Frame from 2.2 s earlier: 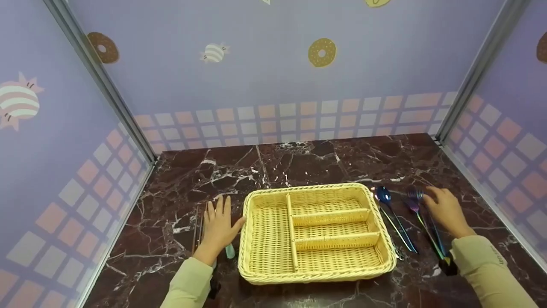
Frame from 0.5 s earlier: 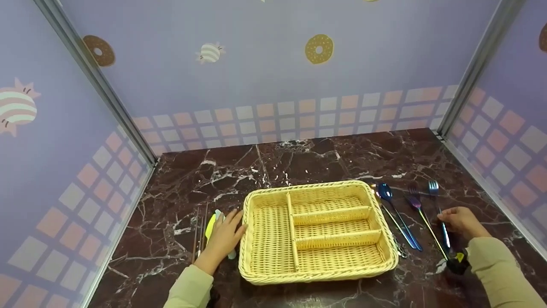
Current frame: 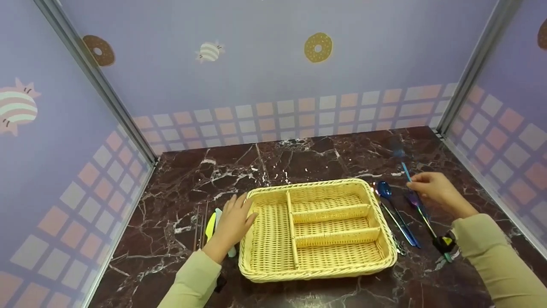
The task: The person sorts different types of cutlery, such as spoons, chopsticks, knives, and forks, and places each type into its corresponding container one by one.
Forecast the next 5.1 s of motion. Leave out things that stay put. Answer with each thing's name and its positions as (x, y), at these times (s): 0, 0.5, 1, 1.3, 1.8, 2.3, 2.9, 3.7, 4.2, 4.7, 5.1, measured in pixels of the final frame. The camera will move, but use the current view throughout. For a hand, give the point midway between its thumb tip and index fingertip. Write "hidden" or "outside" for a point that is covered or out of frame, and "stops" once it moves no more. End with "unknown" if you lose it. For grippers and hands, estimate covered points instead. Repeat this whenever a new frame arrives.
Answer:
blue metal fork: (408, 177) (340, 189) (315, 202) (297, 200) (273, 220) (280, 239) (284, 238) (281, 244) stops
left hand: (254, 202) (304, 189) (306, 195) (297, 194) (273, 213) (280, 230) (281, 232) (260, 222) stops
right hand: (404, 182) (337, 188) (316, 202) (320, 186) (367, 175) (366, 179) (371, 180) unknown

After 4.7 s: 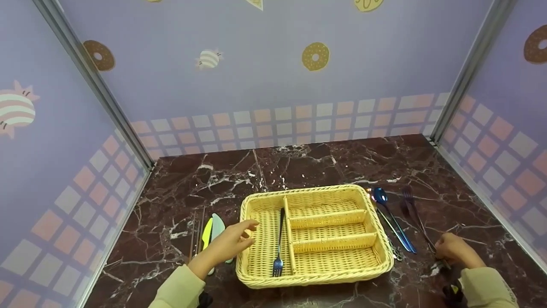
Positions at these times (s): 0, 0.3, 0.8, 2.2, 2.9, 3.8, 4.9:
iridescent purple fork: (424, 232) (425, 233) (417, 217) (318, 231) (285, 214) (272, 243) (282, 241)
left hand: (256, 227) (255, 227) (258, 225) (314, 219) (280, 205) (266, 237) (266, 215)
right hand: (440, 248) (439, 249) (421, 231) (347, 225) (349, 183) (359, 188) (388, 190)

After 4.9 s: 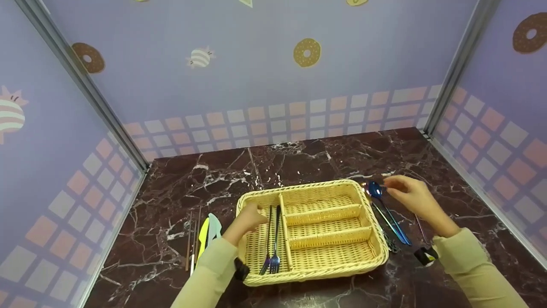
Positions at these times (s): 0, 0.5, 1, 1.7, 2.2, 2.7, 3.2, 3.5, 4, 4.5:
dark metal fork: (417, 220) (417, 220) (416, 219) (415, 217) (414, 209) (374, 193) (320, 215) (314, 219) (274, 215) (258, 235)
left hand: (261, 212) (253, 218) (252, 223) (254, 222) (258, 219) (284, 202) (315, 205) (312, 215) (272, 212) (256, 229)
right hand: (381, 183) (422, 211) (422, 226) (422, 224) (411, 219) (377, 199) (344, 220) (342, 222) (355, 177) (360, 178)

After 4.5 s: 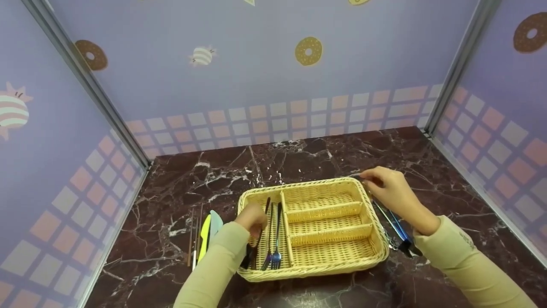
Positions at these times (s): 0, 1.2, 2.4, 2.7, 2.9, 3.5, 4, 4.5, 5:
blue metal spoon: (391, 215) (391, 215) (389, 210) (390, 210) (390, 210) (390, 211) (386, 186) (331, 196) (326, 213)
left hand: (258, 226) (253, 215) (257, 220) (258, 220) (257, 221) (256, 219) (276, 205) (316, 190) (319, 210)
right hand: (361, 176) (396, 178) (400, 221) (400, 219) (400, 220) (394, 216) (389, 194) (356, 194) (342, 206)

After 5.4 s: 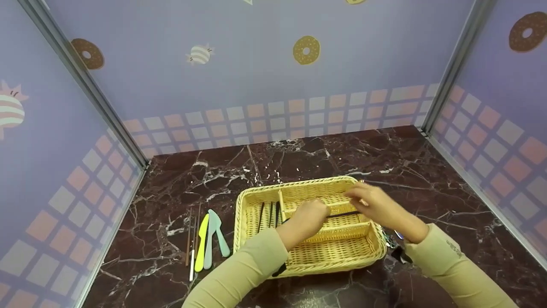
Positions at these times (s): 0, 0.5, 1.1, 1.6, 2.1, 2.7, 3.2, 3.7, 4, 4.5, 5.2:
blue metal spoon: (325, 217) (336, 245) (337, 252) stops
iridescent purple spoon: (382, 209) (382, 209) (382, 209) (382, 209) (382, 209) (384, 209) (385, 209) (389, 205) (390, 196) (348, 185) (322, 207)
left hand: (322, 216) (331, 246) (330, 253) (330, 250) (326, 247) (292, 221) (286, 217) (282, 219) (283, 216) (305, 194) (312, 206)
right hand: (345, 194) (372, 186) (378, 190) (377, 194) (389, 210) unknown

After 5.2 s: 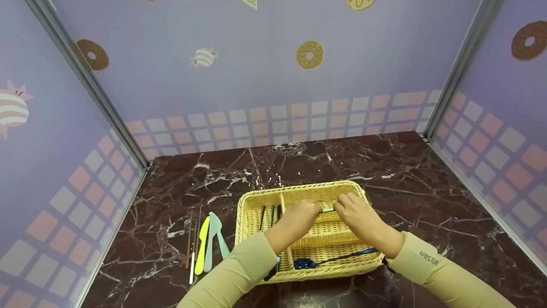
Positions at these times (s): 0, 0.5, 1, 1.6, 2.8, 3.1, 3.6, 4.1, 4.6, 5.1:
iridescent purple spoon: (326, 211) (339, 237) (338, 255) stops
gold iridescent spoon with ornate handle: hidden hidden hidden hidden (382, 226) (382, 226) (385, 220) (382, 196) (345, 210) (327, 225)
left hand: (314, 211) (332, 235) (329, 249) (326, 248) (292, 242) (287, 239) (281, 230) (283, 221) (318, 209) (322, 221)
right hand: (341, 204) (353, 181) (363, 186) (385, 202) (383, 230) (384, 231) (388, 228) (381, 203) (350, 213) (341, 222)

